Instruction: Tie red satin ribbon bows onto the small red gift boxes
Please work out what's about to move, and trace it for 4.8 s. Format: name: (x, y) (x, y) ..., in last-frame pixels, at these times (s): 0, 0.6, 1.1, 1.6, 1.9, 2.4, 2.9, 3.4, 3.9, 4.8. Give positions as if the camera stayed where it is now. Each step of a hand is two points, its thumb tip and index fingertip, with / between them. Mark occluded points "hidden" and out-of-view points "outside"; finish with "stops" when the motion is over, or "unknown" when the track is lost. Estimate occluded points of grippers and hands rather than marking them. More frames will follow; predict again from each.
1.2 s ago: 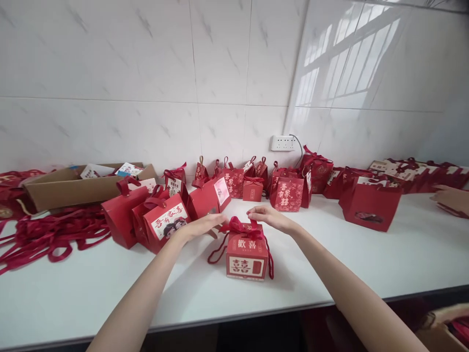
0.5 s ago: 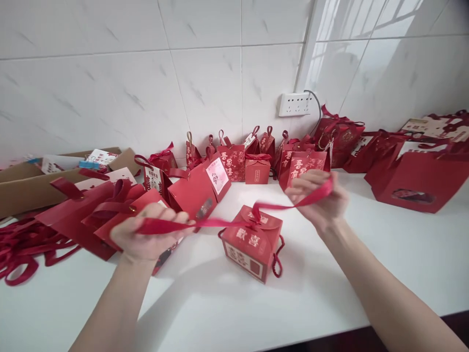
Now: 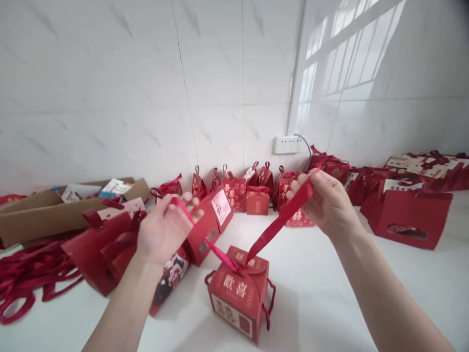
small red gift box with cord handles: (239, 295) (232, 314) (242, 297) (249, 301) (248, 299) (247, 295) (250, 294) (252, 297) (249, 286) (241, 291)
red satin ribbon: (244, 262) (238, 265) (247, 270) (254, 283) (251, 278) (250, 277) (249, 277) (251, 273) (256, 265) (243, 241)
left hand: (176, 191)/(174, 206) (200, 180)/(205, 183) (251, 278)/(238, 271) (244, 258)/(238, 262) (241, 266)/(243, 269) (235, 255)/(237, 263) (234, 255)/(235, 265) (235, 259)/(238, 267) (232, 258)/(236, 266) (243, 210)/(240, 213)
right hand: (312, 170)/(310, 184) (264, 153)/(264, 168) (249, 261)/(241, 265) (252, 266)/(252, 265) (254, 265)/(251, 266) (249, 262)/(252, 265) (253, 263)/(249, 265) (254, 267)/(249, 271) (297, 240)/(302, 241) (257, 222)/(250, 214)

